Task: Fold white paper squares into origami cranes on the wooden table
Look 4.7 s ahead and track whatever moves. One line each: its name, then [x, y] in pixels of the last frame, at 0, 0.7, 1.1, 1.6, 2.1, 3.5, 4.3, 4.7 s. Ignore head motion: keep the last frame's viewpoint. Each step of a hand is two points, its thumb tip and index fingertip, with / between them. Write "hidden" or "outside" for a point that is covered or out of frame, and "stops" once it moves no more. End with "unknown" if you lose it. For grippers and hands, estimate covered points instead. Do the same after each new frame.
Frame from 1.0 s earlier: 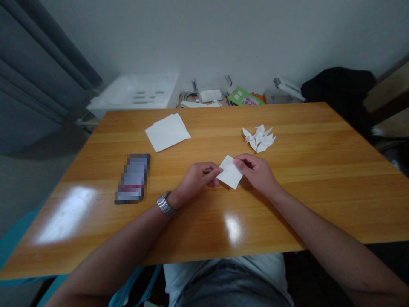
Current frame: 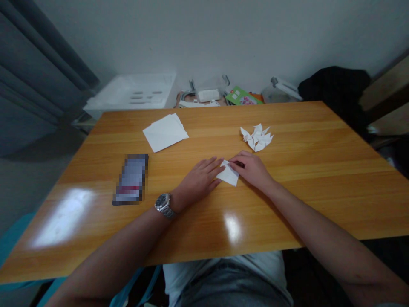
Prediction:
folded white origami paper: [228, 173] [223, 169] [224, 168] [223, 168] [225, 166] [226, 165] [215, 165] [217, 170]
left hand: [219, 181]/[225, 168] [221, 180]/[223, 164] [217, 184]/[224, 170] [216, 188]/[225, 175] [217, 188]/[226, 173] [218, 184]/[220, 169] [213, 173]/[214, 161] [212, 166]/[209, 169]
right hand: [230, 163]/[228, 165] [224, 174]/[218, 158] [224, 174]/[219, 158] [223, 173]/[218, 159] [227, 172]/[224, 156] [233, 169]/[229, 154] [230, 178]/[221, 167] [230, 175]/[223, 171]

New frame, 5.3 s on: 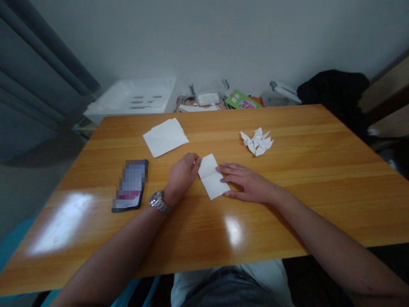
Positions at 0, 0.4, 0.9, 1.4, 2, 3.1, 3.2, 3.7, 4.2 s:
folded white origami paper: [213, 177] [213, 174] [213, 169] [214, 167] [214, 168] [221, 171] stops
left hand: [201, 159]/[199, 165] [208, 168]/[211, 163] [205, 177]/[218, 169] [215, 180]/[214, 169] [214, 178]/[213, 171] [222, 192]/[229, 178] stops
right hand: [226, 197]/[220, 186] [226, 194]/[219, 181] [229, 180]/[223, 169] [229, 183]/[222, 176] [230, 182]/[221, 175] [231, 167]/[231, 166] [231, 167]/[231, 165] stops

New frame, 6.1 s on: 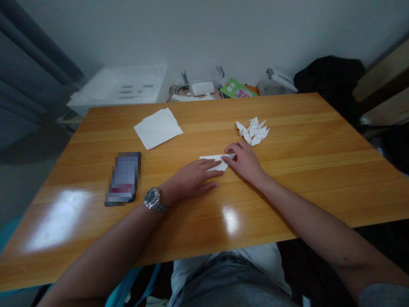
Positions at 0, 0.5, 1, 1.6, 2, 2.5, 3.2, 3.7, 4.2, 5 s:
left hand: [217, 185]/[224, 173] [219, 186]/[226, 171] [219, 183]/[222, 166] stops
right hand: [223, 157]/[226, 153] [224, 157]/[226, 154] [228, 153]/[225, 148] [228, 170]/[220, 166] [227, 172]/[219, 168] [233, 159]/[226, 154] [234, 159]/[227, 151] [230, 180]/[219, 162] [231, 162]/[227, 145] [234, 162]/[226, 150]

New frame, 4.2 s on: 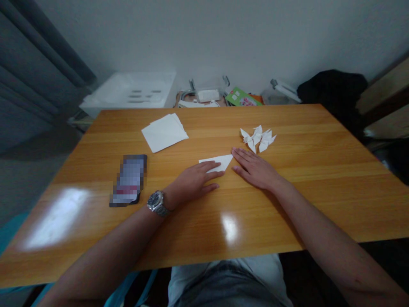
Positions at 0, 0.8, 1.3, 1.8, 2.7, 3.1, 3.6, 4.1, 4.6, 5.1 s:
folded white origami paper: [218, 163] [218, 163] [217, 163] [212, 161] [209, 162] [213, 161] [218, 160] [219, 162] [222, 166] [221, 169]
left hand: [217, 187]/[224, 173] [217, 186]/[224, 173] [218, 186]/[223, 173] [218, 179]/[220, 168] [215, 173]/[215, 171] [216, 174]/[215, 173] [213, 169]/[215, 167] [208, 161]/[207, 161] [210, 164]/[207, 167] [217, 180]/[219, 169]
right hand: [234, 168]/[230, 151] [237, 168]/[230, 156] [237, 164]/[232, 153] [231, 175]/[224, 172] [229, 173]/[224, 174] [228, 175]/[227, 176] [227, 178]/[224, 156] [229, 168]/[228, 168] [233, 167]/[227, 159] [231, 168]/[225, 162]

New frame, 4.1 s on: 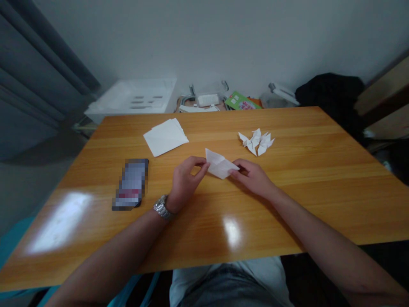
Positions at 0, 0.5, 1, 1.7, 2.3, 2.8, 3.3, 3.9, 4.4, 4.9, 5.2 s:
folded white origami paper: [220, 165] [223, 169] [222, 172] [220, 172] [220, 171] [223, 173] stops
left hand: [208, 164]/[207, 164] [210, 168]/[207, 170] [217, 183]/[220, 172] [217, 181]/[218, 173] [217, 181]/[220, 172] [222, 191]/[228, 181] [221, 191]/[231, 181] [221, 190]/[228, 180] [222, 193]/[230, 183] stops
right hand: [229, 171]/[228, 171] [233, 169]/[227, 162] [232, 171]/[225, 165] [232, 187]/[224, 178] [234, 179]/[231, 181] [233, 168]/[229, 170] [232, 168]/[231, 167] [231, 168]/[231, 168] [230, 167]/[232, 167] stops

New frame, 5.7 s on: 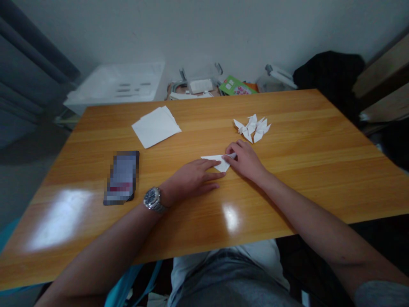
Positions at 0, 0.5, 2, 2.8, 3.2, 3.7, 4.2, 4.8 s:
folded white origami paper: [219, 162] [220, 163] [224, 168] [228, 162] [220, 159] stops
left hand: [217, 186]/[225, 176] [218, 180]/[222, 169] [217, 164]/[214, 164] [213, 162]/[214, 161] [213, 170]/[218, 168] [215, 178]/[221, 171] [217, 180]/[224, 172] [217, 183]/[225, 176]
right hand: [224, 156]/[227, 156] [223, 157]/[227, 157] [225, 163]/[229, 164] [225, 164]/[227, 163] [224, 167]/[225, 166] [228, 161]/[226, 162] [226, 158]/[228, 156] [227, 158]/[231, 157]

